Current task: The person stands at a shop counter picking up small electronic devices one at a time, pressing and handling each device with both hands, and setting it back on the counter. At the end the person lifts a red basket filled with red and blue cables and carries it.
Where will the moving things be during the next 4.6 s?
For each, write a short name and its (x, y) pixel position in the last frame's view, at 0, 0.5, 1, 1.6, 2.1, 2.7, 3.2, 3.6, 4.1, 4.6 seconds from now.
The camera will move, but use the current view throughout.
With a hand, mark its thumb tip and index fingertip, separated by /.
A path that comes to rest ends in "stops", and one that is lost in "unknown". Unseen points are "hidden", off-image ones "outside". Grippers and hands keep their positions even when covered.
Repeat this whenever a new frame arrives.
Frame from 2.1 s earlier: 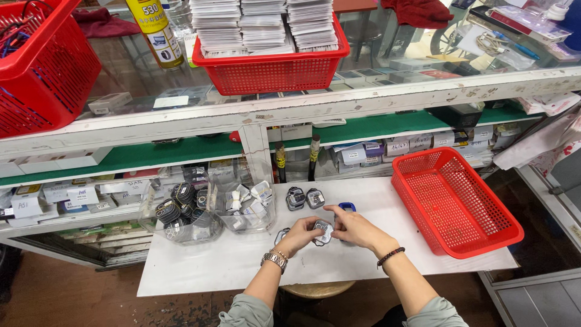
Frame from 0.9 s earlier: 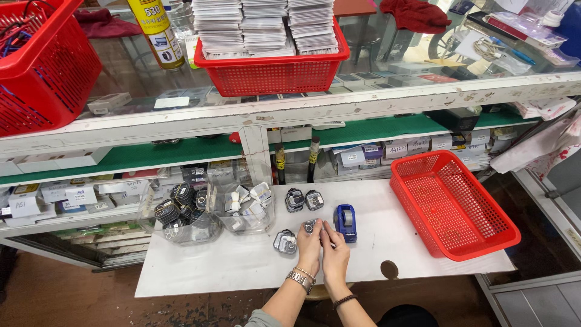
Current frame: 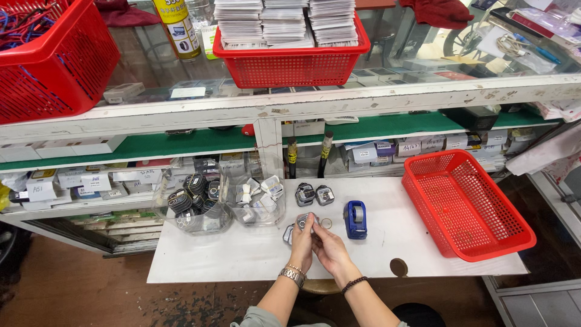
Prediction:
stack of dark watch parts: (289, 235) (289, 235) (299, 231) (306, 227) (305, 227) (314, 222) (314, 218) (320, 207) (324, 218) (317, 216)
left hand: (311, 213)/(315, 215) (282, 219)/(285, 224) (305, 235)/(289, 224) (304, 233)/(302, 215) (302, 233)/(300, 217) (309, 227)/(317, 224) (309, 223)/(318, 220) (315, 211)/(316, 205) (317, 227)/(317, 212) (314, 216)/(312, 211)
right hand: (315, 221)/(309, 221) (310, 225)/(311, 214) (305, 235)/(307, 229) (316, 231)/(318, 214) (322, 228)/(321, 215) (323, 221)/(320, 213) (339, 199)/(324, 207) (325, 211)/(326, 205) (318, 231)/(319, 214) (331, 214)/(334, 206)

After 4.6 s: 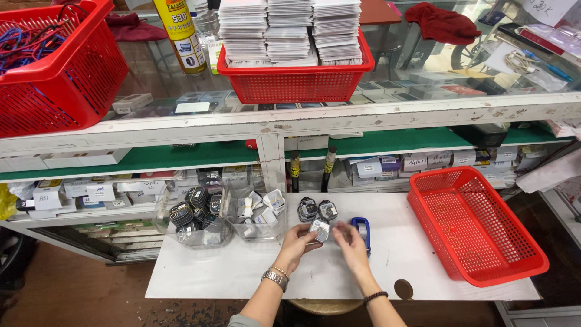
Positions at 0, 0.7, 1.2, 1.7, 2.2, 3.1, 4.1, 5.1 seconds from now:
stack of dark watch parts: (320, 230) (330, 209) stops
stack of dark watch parts: hidden hidden hidden hidden (293, 181) (314, 235) (308, 239) (308, 239)
left hand: (317, 230)/(315, 225) (314, 188)/(318, 189) (261, 218)/(260, 215) (253, 226)/(255, 219) (292, 181)/(291, 168) (313, 223)/(308, 228) (353, 251)/(354, 243) (351, 249)/(353, 235)
right hand: (335, 228)/(338, 220) (339, 197)/(340, 193) (324, 195)/(332, 186) (332, 201)/(335, 195) (311, 191)/(312, 184) (332, 248)/(334, 236) (357, 236)/(358, 243) (361, 248)/(362, 257)

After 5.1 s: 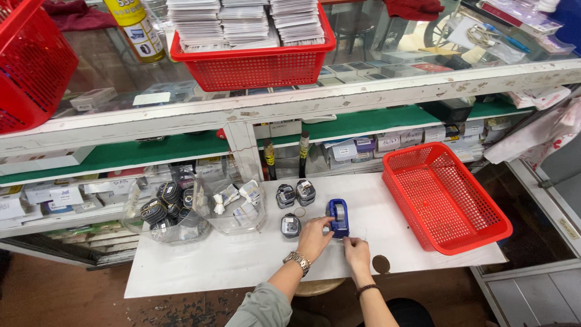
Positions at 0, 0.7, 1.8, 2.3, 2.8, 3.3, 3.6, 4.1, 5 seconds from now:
small grey watch part with white label: hidden hidden (303, 218) (301, 219) (298, 217) (297, 220) (306, 238) (328, 244) (328, 244)
left hand: (332, 232)/(333, 219) (290, 225)/(284, 215) (308, 215)/(304, 212) (308, 215)/(307, 211) (305, 214)/(299, 206) (303, 218)/(298, 214) (316, 232)/(318, 228) (335, 235)/(333, 226) (336, 229)/(334, 224)
right hand: (342, 231)/(344, 239) (312, 231)/(312, 225) (315, 222)/(315, 204) (314, 219)/(314, 204) (308, 225)/(307, 218) (306, 227)/(302, 227) (314, 235)/(313, 233) (341, 220)/(344, 224) (338, 231)/(343, 236)

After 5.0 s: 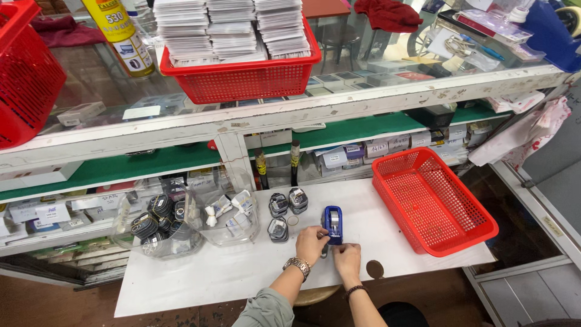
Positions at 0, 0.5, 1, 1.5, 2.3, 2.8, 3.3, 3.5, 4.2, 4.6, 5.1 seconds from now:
small grey watch part with white label: hidden (301, 231) (302, 229) (295, 229) (294, 229) (294, 238) (294, 247) stops
small grey watch part with white label: hidden hidden hidden hidden hidden hidden hidden hidden hidden (286, 221) (302, 225)
left hand: (330, 236)/(328, 231) (308, 221)/(309, 215) (311, 222)/(312, 215) (308, 224)/(304, 215) (306, 225)/(301, 218) (303, 241)/(311, 221) (330, 241)/(330, 234) (330, 241)/(330, 235) (294, 223)/(283, 207) (291, 222)/(287, 211) (308, 224)/(310, 220)
right hand: (331, 238)/(338, 242) (315, 240)/(319, 229) (313, 235)/(314, 234) (332, 222)/(334, 216) (309, 233)/(298, 242) (337, 226)/(341, 230) (336, 227)/(340, 234) (336, 236)/(338, 242) (339, 244)/(340, 249) (310, 235)/(311, 227) (313, 232)/(314, 211)

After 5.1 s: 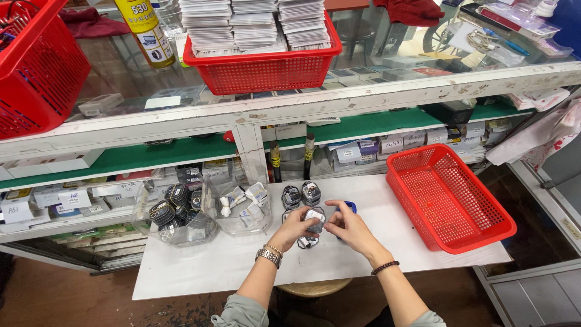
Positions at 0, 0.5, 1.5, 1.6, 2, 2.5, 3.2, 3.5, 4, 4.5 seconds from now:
small grey watch part with white label: (314, 219) (313, 220) (316, 224) (322, 224) (335, 229) (334, 230) (308, 239) stops
small grey watch part with white label: hidden hidden hidden hidden hidden hidden (301, 218) (293, 221) stops
left hand: (319, 218)/(321, 214) (319, 216)/(319, 213) (326, 224)/(321, 217) (333, 232)/(328, 220) (340, 236)/(337, 230) (340, 235)/(337, 228) (303, 217)/(306, 213) (299, 218)/(302, 215) (298, 212)/(298, 213) (300, 211)/(299, 214)
right hand: (325, 226)/(326, 205) (331, 219)/(334, 207) (354, 216)/(356, 221) (349, 218)/(354, 223) (345, 219)/(347, 229) (342, 232)/(341, 239) (319, 221)/(317, 210) (306, 223)/(303, 207) (311, 210)/(312, 200) (306, 221)/(303, 212)

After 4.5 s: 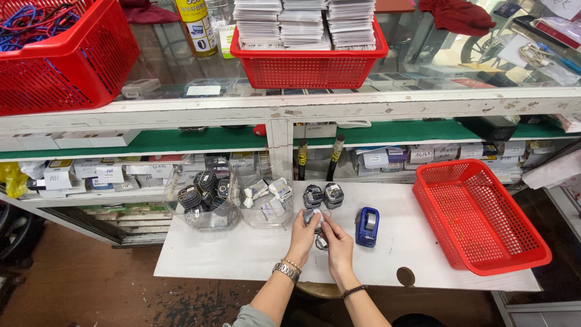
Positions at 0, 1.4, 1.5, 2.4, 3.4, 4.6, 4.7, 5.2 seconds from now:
small grey watch part with white label: (312, 217) (323, 242) stops
small grey watch part with white label: hidden hidden hidden hidden (327, 217) (322, 218) (323, 220) (348, 228)
left hand: (320, 211)/(318, 215) (361, 241)/(361, 236) (361, 241)/(360, 236) (308, 215)/(310, 197) (330, 216)/(332, 211) (329, 216)/(326, 209) (330, 218)/(328, 213) (356, 240)/(352, 223)
right hand: (324, 222)/(322, 212) (365, 235)/(364, 244) (364, 237)/(361, 245) (340, 238)/(341, 238) (336, 225)/(341, 217) (334, 225)/(328, 220) (334, 226)/(326, 226) (367, 229)/(369, 235)

